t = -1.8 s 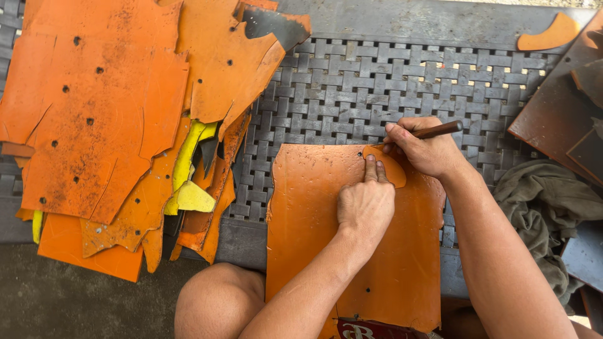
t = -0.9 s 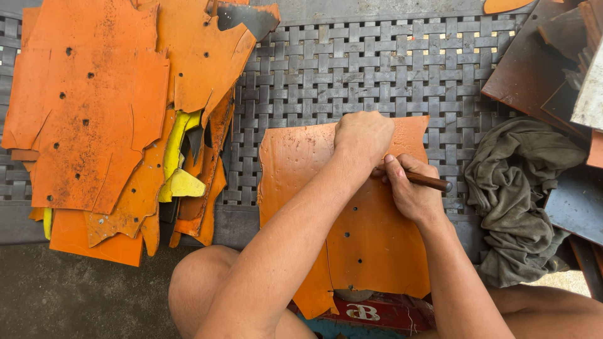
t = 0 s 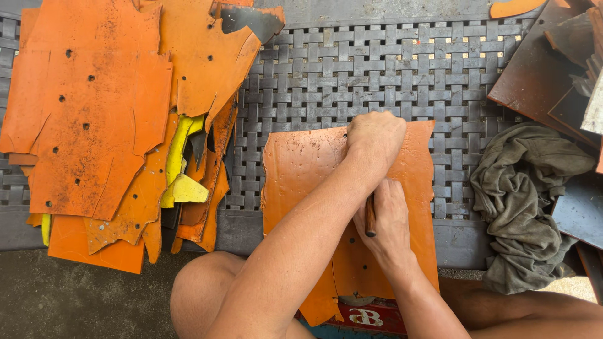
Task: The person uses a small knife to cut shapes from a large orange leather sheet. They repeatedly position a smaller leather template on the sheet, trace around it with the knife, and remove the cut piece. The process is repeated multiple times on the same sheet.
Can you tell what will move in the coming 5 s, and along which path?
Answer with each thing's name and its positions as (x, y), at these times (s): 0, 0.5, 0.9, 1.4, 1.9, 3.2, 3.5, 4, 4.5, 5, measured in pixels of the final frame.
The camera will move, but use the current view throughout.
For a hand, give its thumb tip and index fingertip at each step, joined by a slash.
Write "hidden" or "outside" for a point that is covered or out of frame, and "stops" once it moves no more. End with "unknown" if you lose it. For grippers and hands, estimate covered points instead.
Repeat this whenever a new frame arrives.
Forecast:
small curved orange template: hidden (351, 128) (382, 153) (370, 151) (365, 140) (321, 202) (306, 212) (325, 200) (338, 191) (391, 192)
pointed knife with brown wooden handle: (370, 212) (487, 236) (369, 111) (340, 114) (336, 87) (491, 236) (422, 215) (414, 206) (436, 206) (431, 207)
left hand: (379, 145)/(382, 143) (381, 148)/(383, 144) (382, 151)/(381, 148) (387, 151)/(383, 148) (393, 152)/(386, 149) (333, 241)/(317, 231) (328, 234)/(302, 223) (308, 234)/(305, 204) (339, 211)/(328, 198) (387, 213)/(379, 191)
right hand: (356, 195)/(367, 181) (445, 173)/(439, 172) (341, 132)/(363, 137) (329, 136)/(347, 137) (310, 99)/(329, 111) (454, 216)/(455, 206) (398, 218)/(419, 205) (385, 220)/(416, 200) (417, 188)/(426, 186) (407, 213)/(418, 193)

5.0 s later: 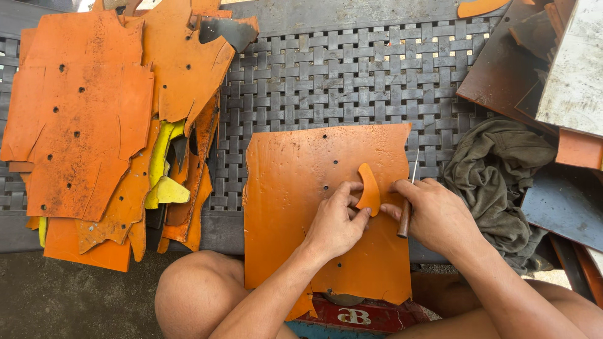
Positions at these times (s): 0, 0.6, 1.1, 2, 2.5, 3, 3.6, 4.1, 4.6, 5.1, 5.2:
large orange sheet with a row of holes: (328, 213) (328, 213) (328, 213) (332, 201) (328, 198) (329, 198) (330, 193) stops
small curved orange template: (370, 189) (376, 182) (374, 177) (397, 168) (400, 158) (391, 150) (393, 138) stops
pointed knife with brown wooden handle: (408, 202) (400, 201) (405, 199) (425, 182) (430, 146) (420, 158) (408, 151) stops
left hand: (365, 210)/(360, 189) (372, 211)/(373, 197) (369, 211)/(370, 195) (367, 242)/(343, 188) (362, 194)/(355, 180) (369, 164)/(358, 129) (387, 160)/(384, 132) (388, 161)/(385, 136) (393, 164)/(384, 136) stops
right hand: (385, 209)/(396, 189) (379, 212)/(387, 187) (382, 204)/(390, 185) (406, 179)/(414, 165) (422, 140)/(408, 129) (391, 182)/(407, 139) (388, 172)/(393, 135) (391, 172)/(394, 135) (400, 169)/(393, 136) (408, 170)/(394, 137) (409, 168)/(394, 136)

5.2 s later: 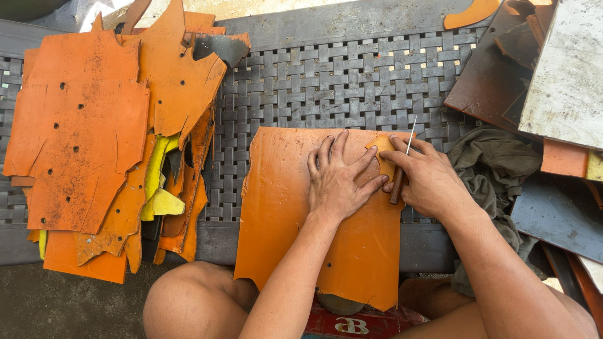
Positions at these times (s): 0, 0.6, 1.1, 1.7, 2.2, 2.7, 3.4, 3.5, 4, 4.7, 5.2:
small curved orange template: (384, 154) (388, 155) (386, 151) (388, 151) (392, 150) (396, 148) (400, 145) (399, 145) (400, 148) (393, 173) (392, 165)
pointed knife with brown wooden handle: (402, 167) (495, 132) (433, 100) (435, 115) (422, 156) (422, 158) (456, 112) (454, 112) (459, 135) (388, 232) (409, 224)
left hand: (387, 182)/(375, 152) (387, 176)/(376, 148) (387, 174)/(375, 147) (389, 175)/(380, 149) (390, 170)/(386, 143) (389, 170)/(390, 147) (393, 155)/(390, 133) (394, 156)/(390, 132) (391, 162)/(390, 133) (390, 161)/(393, 153) (405, 156)/(407, 154)
right hand: (401, 185)/(386, 154) (472, 108)/(446, 118) (412, 92)/(401, 113) (414, 105)/(403, 121) (408, 151)/(408, 138) (409, 151)/(409, 138) (438, 98)/(423, 115) (436, 99)/(421, 116) (444, 116)/(425, 129) (377, 206)/(379, 195) (397, 199)/(399, 193)

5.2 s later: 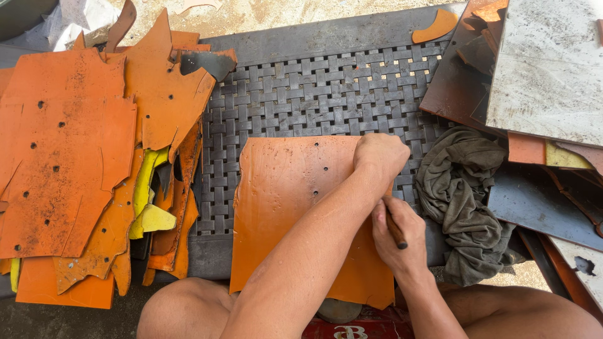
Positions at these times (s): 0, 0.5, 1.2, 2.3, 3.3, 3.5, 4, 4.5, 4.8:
large orange sheet with a row of holes: (314, 217) (314, 217) (314, 217) (314, 217) (334, 186) (337, 181) (339, 188) (338, 185) (343, 182)
small curved orange template: (367, 172) (362, 163) (355, 161) (336, 187) (279, 241) (277, 241) (289, 271) (259, 293) (263, 282)
pointed knife with brown wooden handle: (393, 226) (378, 117) (353, 126) (439, 177) (379, 247) (383, 235) (367, 249) (353, 238) (362, 225)
left hand: (385, 164)/(386, 162) (398, 184)/(394, 178) (398, 188)/(394, 186) (361, 215)/(357, 218) (341, 257)/(314, 209) (323, 234)/(312, 213) (329, 227)/(309, 213) (294, 231)/(277, 223) (290, 231)/(277, 218)
right hand: (380, 203)/(382, 198) (350, 126)/(360, 137) (339, 138)/(355, 138) (412, 169)/(408, 155) (366, 263)/(375, 243) (374, 259)/(382, 238) (350, 257)/(370, 246) (338, 255)/(354, 230) (345, 264)/(360, 225)

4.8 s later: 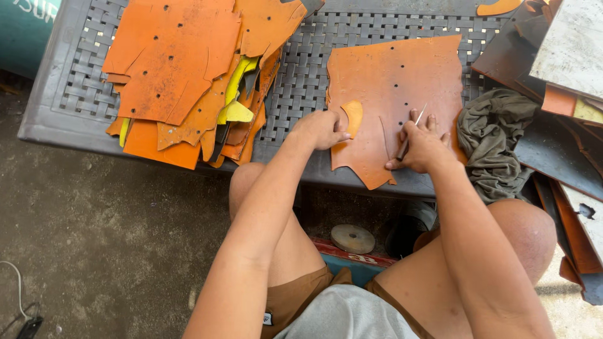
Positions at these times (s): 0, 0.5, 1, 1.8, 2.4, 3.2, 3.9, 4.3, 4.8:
large orange sheet with a row of holes: (396, 106) (401, 107) (404, 123) (406, 118) stops
small curved orange template: (352, 118) (362, 117) (362, 117) (343, 79) (344, 72) (338, 80) stops
pointed knife with brown wooden handle: (408, 139) (422, 139) (416, 146) (374, 130) (367, 128) stops
left hand: (346, 136)/(335, 127) (349, 149)/(337, 111) (344, 160)/(338, 136) (347, 133)/(349, 110) (342, 129)/(349, 109) (337, 122)/(348, 114) (334, 122)/(347, 113) (343, 129)/(347, 114) (343, 127)/(348, 110)
right hand: (387, 171)/(405, 142) (399, 158)/(424, 140) (400, 152)/(424, 149) (352, 144)/(359, 119) (346, 141)/(358, 118) stops

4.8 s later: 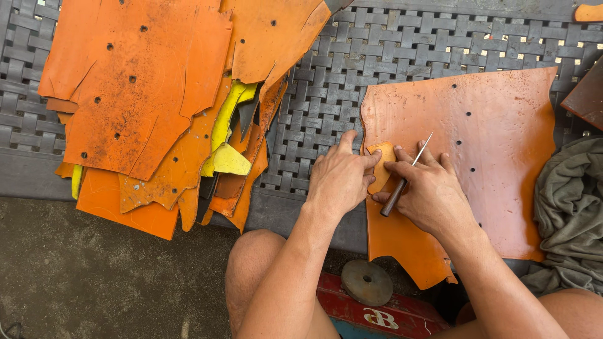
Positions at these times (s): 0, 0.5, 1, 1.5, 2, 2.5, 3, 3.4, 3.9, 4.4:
small curved orange template: (382, 163) (384, 153) (382, 155) (382, 155) (383, 156) (385, 155) (387, 155) (383, 153) (378, 151) (373, 150)
pointed knife with brown wooden handle: (402, 182) (401, 182) (421, 107) (401, 99) (457, 103) (441, 123) (419, 206) (403, 244) (368, 240) (515, 175)
left hand: (372, 180)/(379, 155) (373, 176)/(380, 160) (367, 180)/(375, 159) (363, 174)/(374, 156) (363, 174)/(375, 152) (366, 171)/(375, 143) (371, 180)/(375, 149) (377, 159)/(375, 164) (383, 162)/(384, 165) (395, 179)/(396, 177)
right hand: (375, 200)/(390, 166) (395, 195)/(390, 166) (391, 99)/(385, 123) (377, 100)/(376, 125) (428, 94)/(420, 119) (418, 109)/(404, 129) (407, 172)/(408, 191) (386, 218)/(384, 207) (354, 221)/(364, 204) (477, 140)/(450, 142)

